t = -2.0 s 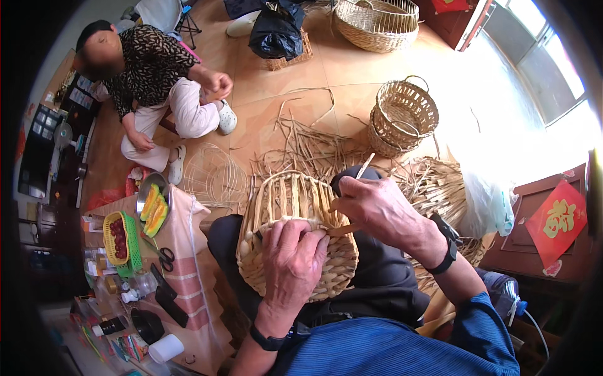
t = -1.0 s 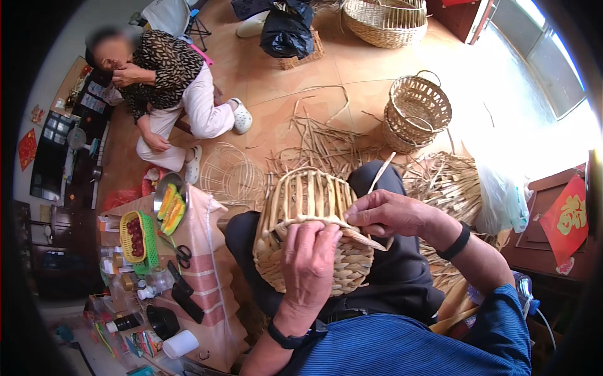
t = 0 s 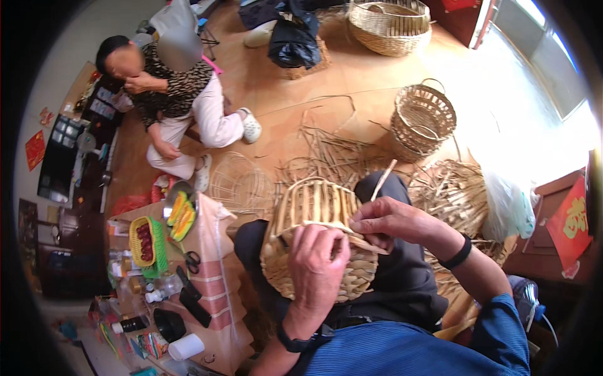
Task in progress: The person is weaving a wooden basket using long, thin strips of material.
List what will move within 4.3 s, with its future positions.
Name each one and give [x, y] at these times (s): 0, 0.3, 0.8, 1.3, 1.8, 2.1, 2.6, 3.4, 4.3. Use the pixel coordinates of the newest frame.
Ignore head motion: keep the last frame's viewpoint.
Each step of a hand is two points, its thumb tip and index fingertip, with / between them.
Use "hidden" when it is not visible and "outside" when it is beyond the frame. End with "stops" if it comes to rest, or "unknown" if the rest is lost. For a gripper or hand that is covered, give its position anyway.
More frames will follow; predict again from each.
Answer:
short flat reed strip: [360, 242] [342, 238] [312, 248] [308, 249] [303, 250] [300, 260] [336, 243] [346, 232] [330, 226]
left hand: [340, 240]/[339, 238] [314, 252]/[310, 251] [270, 263]/[276, 256] [259, 261]/[258, 264] [252, 255]/[253, 258] [250, 277]/[249, 280] [311, 245]/[317, 223] [321, 236]/[319, 198] [315, 230]/[300, 195]
right hand: [352, 227]/[353, 236] [369, 210]/[361, 211] [358, 251]/[355, 236] [355, 241]/[362, 232] [350, 234]/[357, 235] [346, 234]/[344, 224] [358, 249]/[362, 238] [363, 239]/[373, 236] [341, 243]/[357, 238]

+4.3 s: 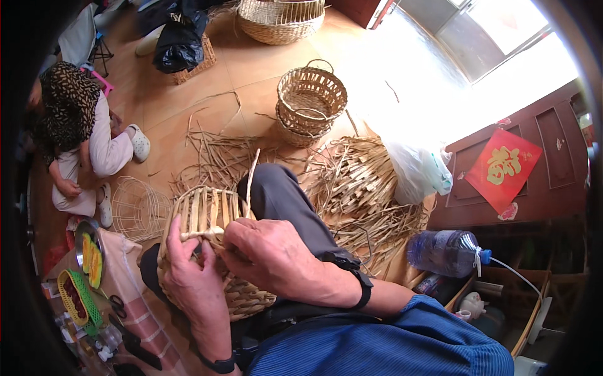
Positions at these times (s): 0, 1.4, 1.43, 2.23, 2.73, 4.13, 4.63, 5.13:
partly woven basket: [215, 252] [203, 260] [203, 260] [201, 263] [207, 261] [208, 260] [201, 261] [217, 254]
short flat reed strip: [213, 241] [181, 274] [182, 274] [193, 262] [191, 254] [187, 250] [177, 268] [185, 269]
left hand: [203, 247]/[176, 214] [150, 293]/[147, 292] [151, 293]/[148, 293] [184, 270]/[170, 253] [186, 260]/[159, 227] [184, 263]/[177, 249] [170, 288]/[162, 287] [177, 275]/[172, 279]
right hand: [227, 257]/[242, 247] [225, 257]/[222, 246] [226, 256]/[222, 244] [212, 264]/[207, 254] [205, 250]/[208, 246] [205, 249]/[203, 245] [202, 241]/[198, 232] [221, 230]/[222, 218]

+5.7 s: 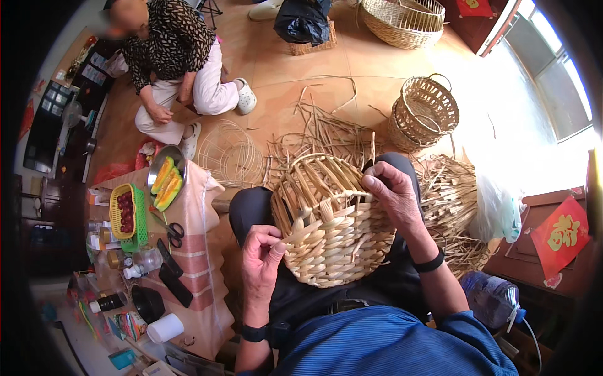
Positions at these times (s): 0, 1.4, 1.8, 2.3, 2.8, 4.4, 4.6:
partly woven basket: [333, 220] [277, 236] [276, 236] [269, 241] [267, 241] [304, 230] [308, 229]
short flat reed strip: [300, 234] [224, 242] [221, 238] [211, 245] [210, 245] [249, 248] [252, 247]
left hand: [284, 240]/[277, 245] [217, 245]/[203, 222] [198, 237]/[195, 221] [204, 252]/[195, 234] [198, 245]/[194, 228] [244, 219]/[242, 233] [244, 223]/[244, 229]
right hand: [363, 179]/[364, 182] [437, 219]/[444, 211] [440, 219]/[446, 217] [450, 230]/[451, 229] [443, 227]/[446, 222] [446, 224]/[442, 225] [427, 232]/[424, 234]

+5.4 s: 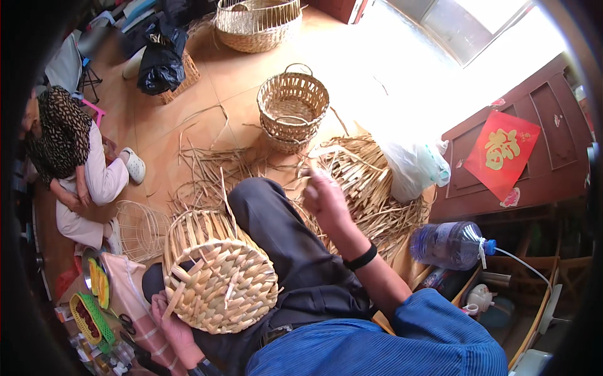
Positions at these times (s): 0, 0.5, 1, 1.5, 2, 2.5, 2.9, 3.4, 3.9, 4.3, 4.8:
long flat reed strip: [347, 155] [168, 251] [171, 324] [184, 332] [183, 342] [187, 287] [173, 329] [180, 333] [165, 326] [172, 325] [177, 332]
left hand: [160, 300]/[165, 304] [222, 343]/[215, 333] [236, 337]/[230, 330] [247, 335]/[238, 336] [226, 315]/[216, 304] [188, 282]/[185, 287] [194, 280]/[193, 285] [195, 276]/[194, 276] [193, 285]/[182, 272] [204, 282]/[190, 270] [200, 284]/[184, 274]
right hand: [314, 171]/[303, 175] [232, 317]/[235, 310] [270, 334]/[270, 324] [292, 319]/[301, 309] [238, 307]/[235, 300] [212, 273]/[212, 269] [214, 273]/[216, 270] [201, 269]/[203, 263] [203, 263]/[206, 257] [206, 257]/[205, 255] [211, 261]/[212, 255]

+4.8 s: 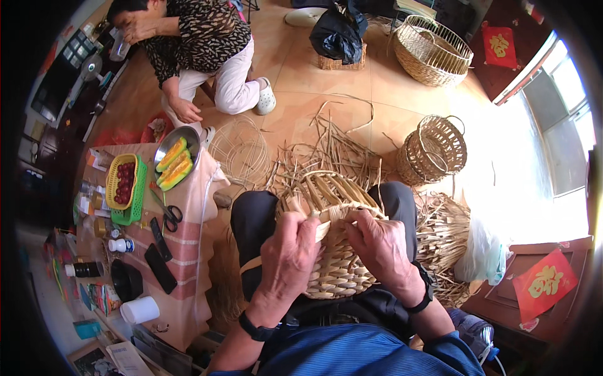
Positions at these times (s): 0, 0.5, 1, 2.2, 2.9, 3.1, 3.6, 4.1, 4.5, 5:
long flat reed strip: [253, 264] [236, 259] [302, 236] [301, 230] [285, 185] [278, 177] [277, 187] [263, 195] [328, 307] [314, 307]
left hand: [315, 237]/[315, 220] [311, 240]/[298, 233] [297, 246]/[286, 245] [291, 232]/[290, 222] [311, 217]/[305, 193] [289, 222]/[279, 207] [304, 227]/[312, 203] [299, 228]/[298, 207] [289, 216]/[287, 211] [294, 220]/[292, 213]
right hand: [346, 226]/[354, 222] [344, 236]/[344, 227] [328, 240]/[320, 225] [314, 241]/[314, 228] [328, 252]/[316, 227] [323, 253]/[313, 229] [323, 253]/[312, 238] [333, 236]/[324, 222] [320, 236]/[310, 228] [327, 265]/[323, 254]

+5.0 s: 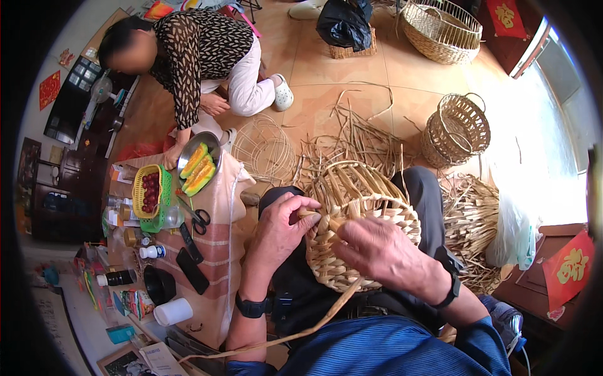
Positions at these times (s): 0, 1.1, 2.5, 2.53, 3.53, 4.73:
long flat reed strip: [339, 303] [298, 303] [260, 226] [262, 221] [284, 186] [306, 188]
left hand: [317, 215]/[314, 208] [300, 199]/[310, 189] [188, 170]/[193, 169] [192, 167]/[196, 167] [311, 210]/[316, 214] [324, 206]/[319, 205]
right hand: [351, 259]/[346, 248] [348, 257]/[345, 249] [368, 196]/[360, 192] [363, 200]/[355, 195] [318, 209]/[320, 205] [358, 251]/[342, 226]

